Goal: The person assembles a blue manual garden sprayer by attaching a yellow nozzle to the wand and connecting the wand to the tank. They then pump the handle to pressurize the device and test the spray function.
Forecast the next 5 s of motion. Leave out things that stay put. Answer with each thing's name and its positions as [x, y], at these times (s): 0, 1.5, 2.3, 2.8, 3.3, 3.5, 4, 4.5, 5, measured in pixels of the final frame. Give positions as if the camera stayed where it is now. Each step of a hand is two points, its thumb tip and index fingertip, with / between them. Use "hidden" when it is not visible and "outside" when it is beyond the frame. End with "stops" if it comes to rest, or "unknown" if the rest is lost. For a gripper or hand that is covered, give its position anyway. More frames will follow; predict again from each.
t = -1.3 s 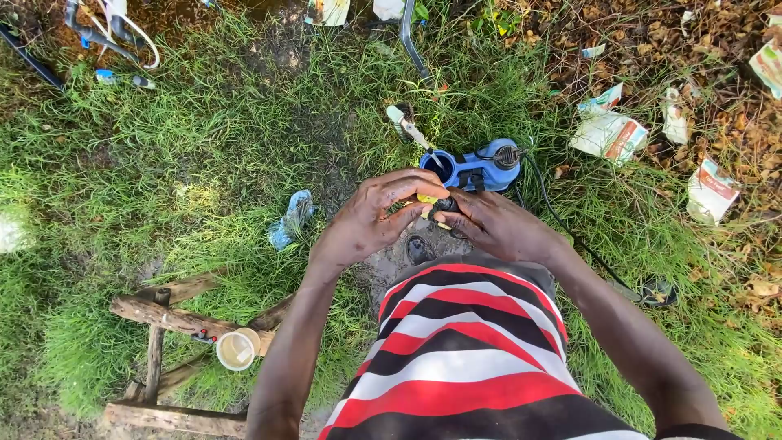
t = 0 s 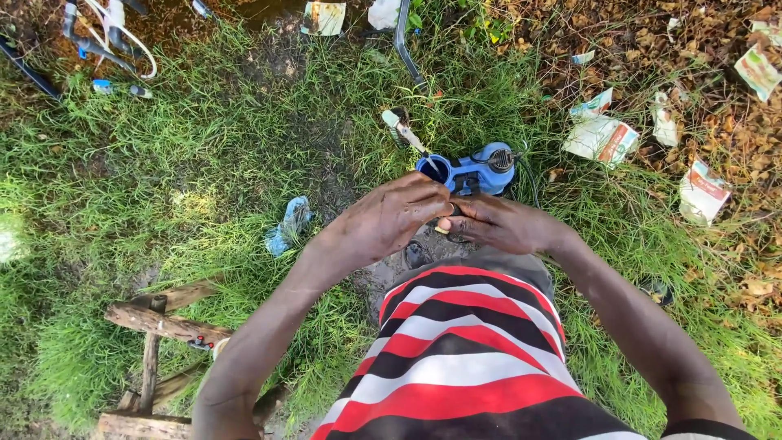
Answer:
black sprayer wand with hose: [455, 210] [569, 233] [584, 238] [578, 236] [577, 221] [569, 218] [556, 217] [546, 224] [552, 232]
yellow nozzle: hidden hidden [449, 187] [436, 192] [438, 183] [434, 178] [424, 177] [419, 172] [427, 169]
left hand: [435, 208]/[456, 206] [423, 211]/[450, 194] [456, 220]/[468, 143] [433, 198]/[463, 184] [439, 200]/[469, 157] [438, 190]/[462, 166] [436, 189]/[439, 180] [437, 170]/[436, 175] [444, 181]/[452, 179]
right hand: [466, 228]/[449, 215] [458, 205]/[450, 189] [465, 205]/[457, 196] [460, 202]/[460, 203] [456, 200]/[452, 194] [453, 198]/[447, 184] [446, 202]/[440, 183] [439, 190]/[438, 173] [447, 194]/[439, 181]

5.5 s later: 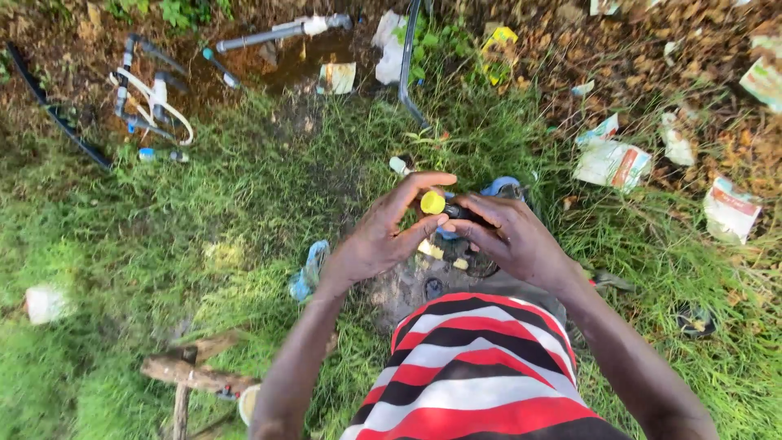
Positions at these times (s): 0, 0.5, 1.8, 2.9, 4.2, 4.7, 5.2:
black sprayer wand with hose: [457, 213] [540, 248] [779, 268] [579, 283] [573, 286] [572, 283] [563, 280]
yellow nozzle: [433, 203] [548, 163] outside hidden hidden hidden hidden
left hand: [433, 221]/[452, 173] [537, 184]/[559, 156] outside [772, 300]/outside [753, 307]/[775, 293] [738, 305]/outside [732, 300]/[748, 284]
right hand: [455, 220]/[456, 210] [543, 203]/[549, 187] outside/[781, 238] [745, 293]/outside [742, 282]/outside [780, 348]/[737, 264] [722, 262]/outside

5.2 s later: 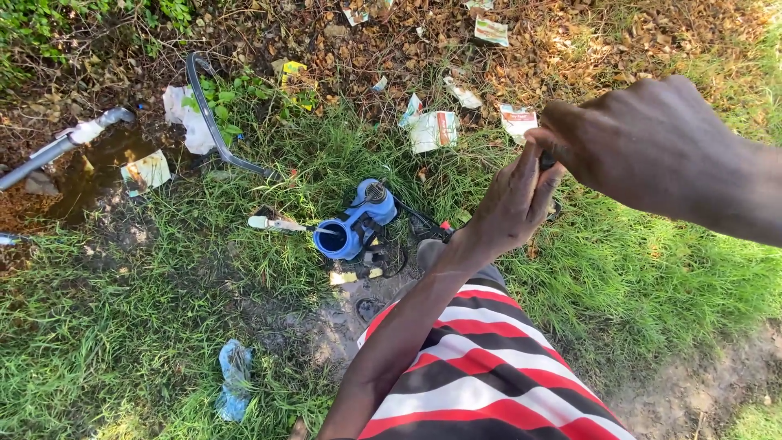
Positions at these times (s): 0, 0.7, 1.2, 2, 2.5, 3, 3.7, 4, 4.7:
black sprayer wand with hose: [455, 229] [450, 227] [527, 151] hidden hidden hidden hidden hidden hidden
left hand: [557, 173]/[559, 157] [548, 171]/[548, 162] [539, 162]/[540, 156] [520, 150]/[543, 126] [521, 153]/[523, 115] [532, 151]/[539, 115] [534, 147]/[538, 110] [538, 151]/[541, 114] [528, 152]/[538, 124]
right hand: [536, 150]/[580, 136] [516, 162]/[561, 128] [508, 156]/[548, 125] [530, 140]/[509, 130] [557, 133]/[506, 122] [552, 144]/[492, 134] [556, 140]/[510, 135] [522, 146]/[522, 114] [546, 147]/[505, 115]

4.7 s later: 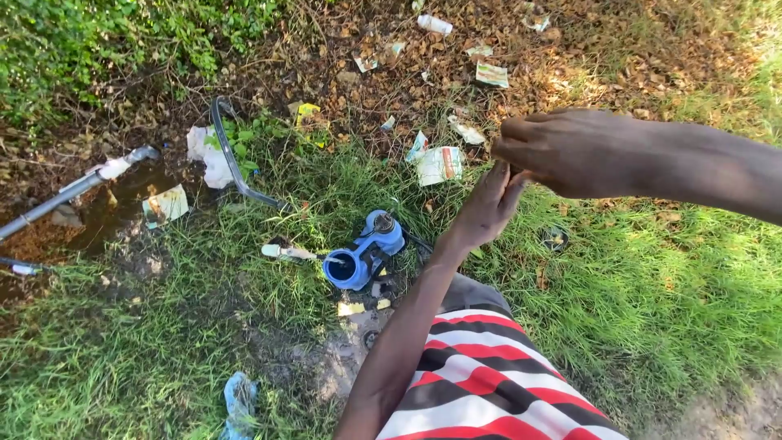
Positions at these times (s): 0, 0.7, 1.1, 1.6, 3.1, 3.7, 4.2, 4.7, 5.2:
black sprayer wand with hose: hidden hidden hidden hidden [458, 237] [453, 242] [442, 247] [410, 229] [380, 235]
yellow nozzle: hidden hidden [521, 157] hidden [522, 203] hidden hidden [393, 208] [313, 246]
left hand: [521, 181]/[529, 156] [524, 179]/[529, 152] [523, 186]/[536, 164] [525, 189]/[537, 175] [529, 209]/[517, 224] [525, 213]/[524, 213] [491, 209]/[488, 208] [420, 196]/[419, 206] [344, 217]/[346, 238]
right hand: [536, 176]/[498, 149] [554, 174]/[494, 164] [523, 171]/[515, 146] [535, 177]/[507, 162] [519, 222]/[542, 210] [526, 220]/[495, 207] [469, 212]/[453, 194] [436, 216]/[435, 191] [473, 251]/[473, 242]

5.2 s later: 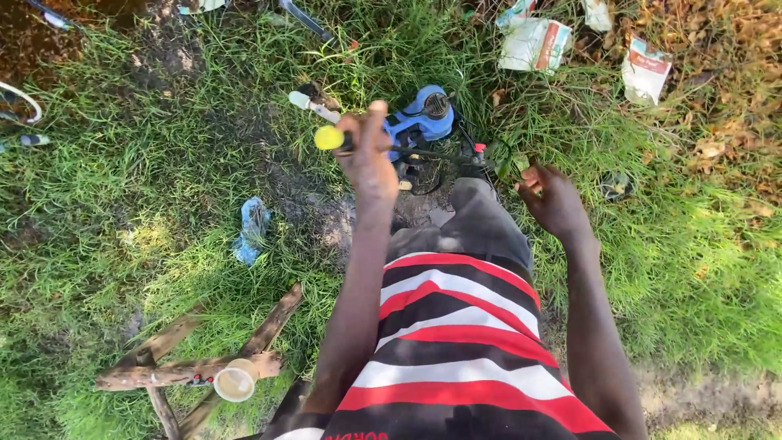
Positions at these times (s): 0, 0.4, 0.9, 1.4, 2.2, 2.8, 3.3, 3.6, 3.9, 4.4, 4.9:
black sprayer wand with hose: [413, 152] [377, 177] [368, 202] [352, 214] [369, 219] [363, 219] [360, 222] [349, 218] [350, 223] [369, 205] [417, 189]
yellow nozzle: [328, 138] [250, 193] [213, 227] [195, 231] [222, 250] [213, 253] [206, 251] [195, 242] [196, 236] [216, 227] [272, 217]
left hand: [377, 112]/[370, 141] [280, 152]/[281, 172] [223, 193]/[246, 224] [173, 231]/[205, 221] [213, 255]/[224, 244] [204, 261]/[213, 246] [192, 255]/[205, 245] [187, 249]/[197, 232] [191, 244]/[194, 225] [204, 235]/[218, 211] [271, 236]/[274, 203]
right hand: [517, 191]/[523, 179] [514, 200]/[520, 192] [477, 200]/[484, 157] [482, 208]/[493, 194] [492, 204]/[498, 191] [491, 198]/[498, 188] [489, 203]/[498, 193] [477, 209]/[487, 198] [479, 222]/[477, 206] [491, 197]/[497, 195] [508, 193]/[512, 186]

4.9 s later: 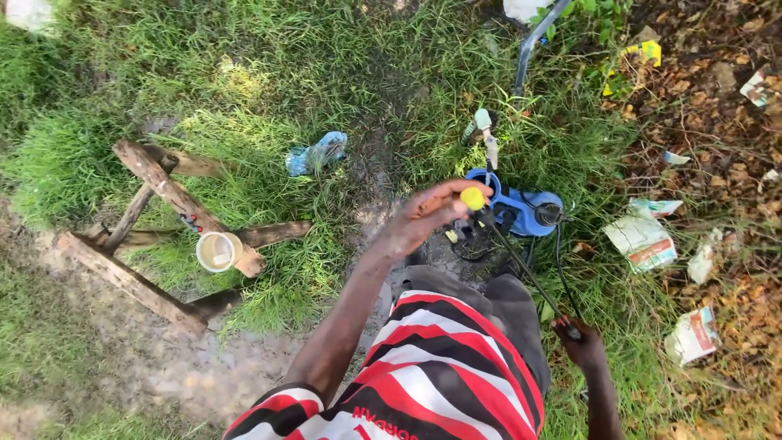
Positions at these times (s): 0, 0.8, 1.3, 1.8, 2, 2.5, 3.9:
black sprayer wand with hose: [523, 266] [460, 246] [453, 233] [455, 237] [461, 242] [448, 245] [404, 249]
yellow nozzle: [472, 198] [362, 166] [361, 143] [362, 158] [371, 171] [386, 179] [338, 179]
left hand: [459, 211]/[480, 190] [415, 216]/[421, 216] [468, 241]/[473, 238] [503, 267]/[507, 268] [505, 265]/[510, 267] [489, 272]/[487, 273] [456, 277]/[455, 281]
right hand: [555, 328]/[560, 325] [545, 320]/[549, 315] [538, 316]/[543, 298] [528, 302]/[536, 280] [525, 301]/[534, 277] [494, 305]/[500, 283] [477, 316]/[475, 285]

